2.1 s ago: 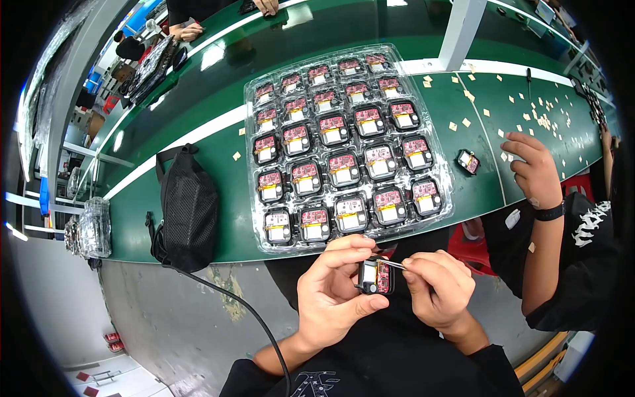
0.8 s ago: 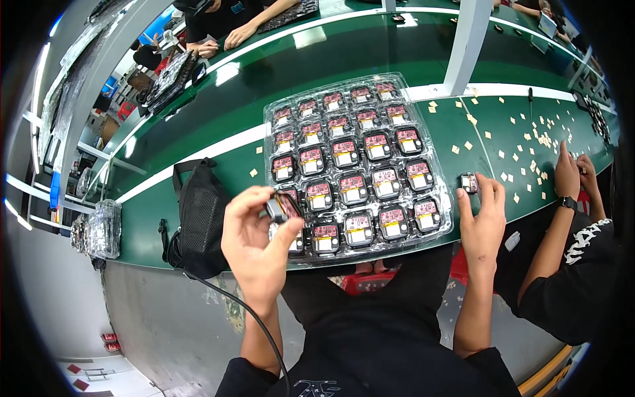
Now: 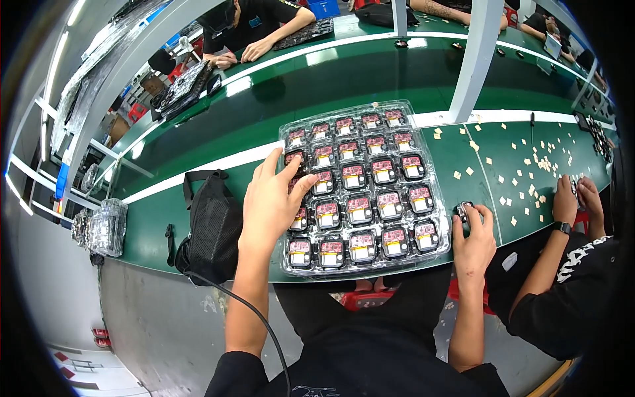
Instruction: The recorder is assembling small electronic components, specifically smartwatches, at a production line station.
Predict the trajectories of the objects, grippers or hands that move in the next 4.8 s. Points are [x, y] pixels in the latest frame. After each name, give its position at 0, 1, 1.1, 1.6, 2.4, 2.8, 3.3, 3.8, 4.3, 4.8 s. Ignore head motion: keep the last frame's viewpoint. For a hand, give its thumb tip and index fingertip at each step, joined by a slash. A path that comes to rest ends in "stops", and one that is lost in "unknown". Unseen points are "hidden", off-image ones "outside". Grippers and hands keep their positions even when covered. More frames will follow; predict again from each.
black smartwatch case with red circuit board: [463, 213] [472, 219] [472, 218] [481, 219] [392, 282] [374, 283] [372, 284] [376, 286] [375, 283] [336, 213]
metal tweezers: hidden hidden hidden hidden [438, 291] [402, 278] [390, 277] [389, 279] [388, 276] [473, 215]
left hand: [310, 177]/[296, 159] [302, 194]/[302, 156] [302, 194]/[302, 156] [285, 165]/[276, 136] [392, 301]/[390, 287] [386, 310]/[361, 259] [376, 310]/[360, 256] [378, 309]/[365, 257] [381, 304]/[367, 257] [347, 227]/[329, 202]
right hand: [460, 219]/[468, 209] [468, 219]/[476, 207] [468, 220]/[476, 207] [474, 232]/[493, 210] [387, 314]/[413, 288] [385, 324]/[404, 272] [408, 283]/[405, 273] [399, 285]/[401, 274] [402, 282]/[402, 273] [472, 224]/[473, 213]

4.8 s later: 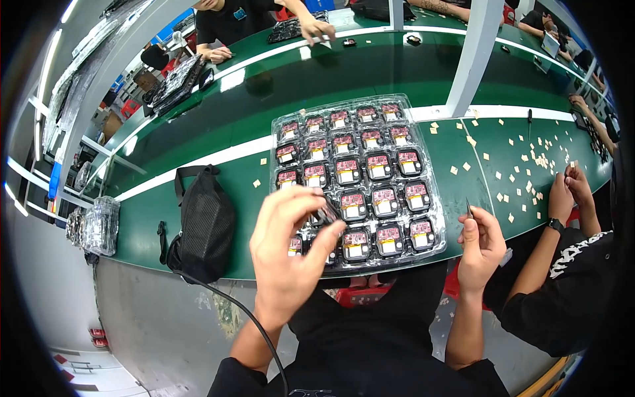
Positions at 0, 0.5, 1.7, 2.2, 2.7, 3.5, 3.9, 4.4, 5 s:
black smartwatch case with red circuit board: [325, 211] [313, 159] [310, 147] stops
metal tweezers: [468, 210] [452, 206] [453, 238] [420, 279] [413, 268] [425, 265] [422, 255] [424, 259] [419, 256]
left hand: [338, 226]/[319, 200] [324, 159]/[312, 149] [370, 285]/[396, 247] [365, 264]/[417, 234] [368, 261]/[415, 233] [363, 256]/[414, 231] [365, 254]/[415, 229] [362, 256]/[408, 229] [361, 257]/[409, 226]
right hand: [468, 220]/[468, 208] [454, 211]/[454, 203] [453, 246]/[453, 236] [420, 286]/[423, 280] [413, 280]/[418, 274] [425, 276]/[431, 268] [423, 270]/[429, 261] [423, 275]/[432, 265] [420, 272]/[427, 261]

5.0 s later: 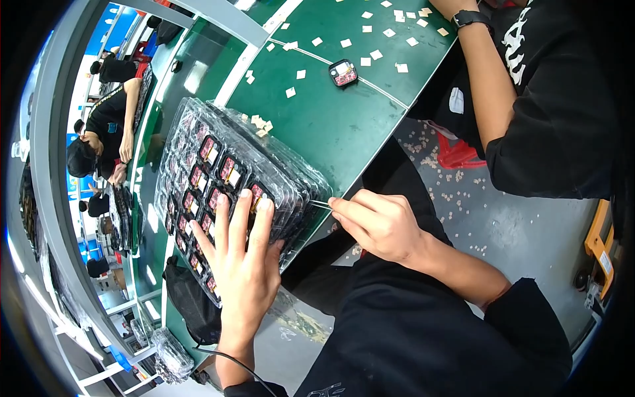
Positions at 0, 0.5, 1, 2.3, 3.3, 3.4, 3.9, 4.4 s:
metal tweezers: [322, 204] [318, 214] [315, 211] [324, 214] [312, 215] [309, 214] [331, 223] hidden
left hand: [271, 248]/[264, 201] [270, 245]/[264, 199] [270, 245]/[265, 199] [268, 244]/[264, 203] [268, 241]/[264, 202] [268, 241]/[263, 201] [286, 243]/[274, 203] [350, 285]/[344, 271]
right hand: [341, 216]/[334, 203] [337, 224]/[330, 211] [339, 219]/[328, 208] [340, 222]/[334, 208] [331, 221]/[322, 207] [328, 220]/[318, 205] [339, 229]/[335, 213] [342, 88]/[351, 65]

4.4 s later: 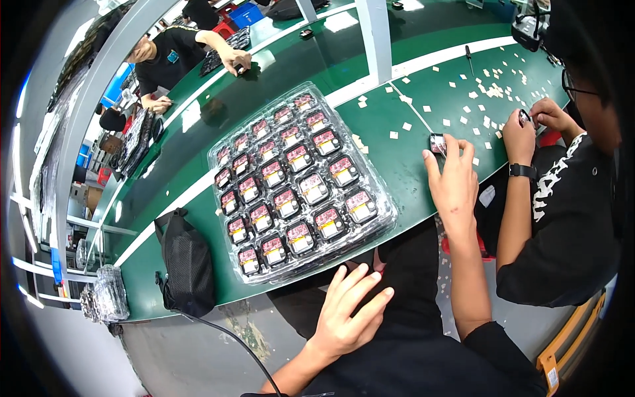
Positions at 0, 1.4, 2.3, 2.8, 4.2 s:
black smartwatch case with red circuit board: [438, 144] [310, 289] stops
left hand: [378, 305]/[390, 289] [306, 315]/[305, 263] [316, 312]/[306, 265] [317, 307]/[306, 262] [321, 307]/[306, 264]
right hand: [433, 155]/[445, 142] [347, 278]/[343, 271] stops

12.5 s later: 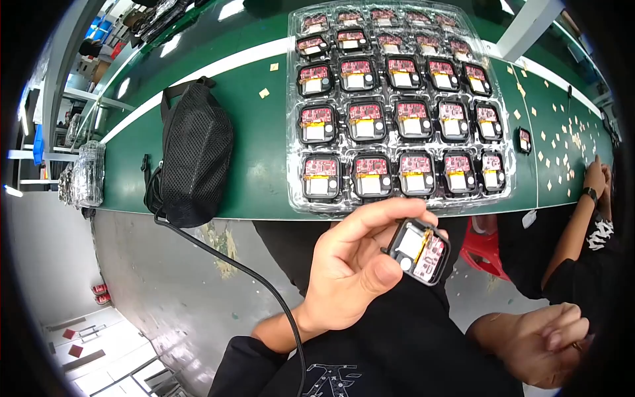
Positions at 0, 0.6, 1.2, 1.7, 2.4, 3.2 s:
black smartwatch case with red circuit board: [419, 251] [427, 281] [429, 231] [385, 47] [405, 33] [405, 33]
black smartwatch case with red circuit board: [523, 141] [523, 141] [523, 141] [524, 134] [517, 147] [445, 295]
metal tweezers: hidden [519, 273] [534, 233] hidden hidden [502, 223]
left hand: [393, 272]/[414, 200] [393, 326]/[415, 236] [419, 281]/[417, 192] [403, 61]/[387, 43] [443, 121]/[456, 76] [436, 281]/[463, 270]
right hand: [571, 341]/[576, 333] [485, 289]/[504, 261] [562, 273]/[535, 247] [517, 147]/[519, 134] [510, 156]/[526, 149] [448, 305]/[471, 262]

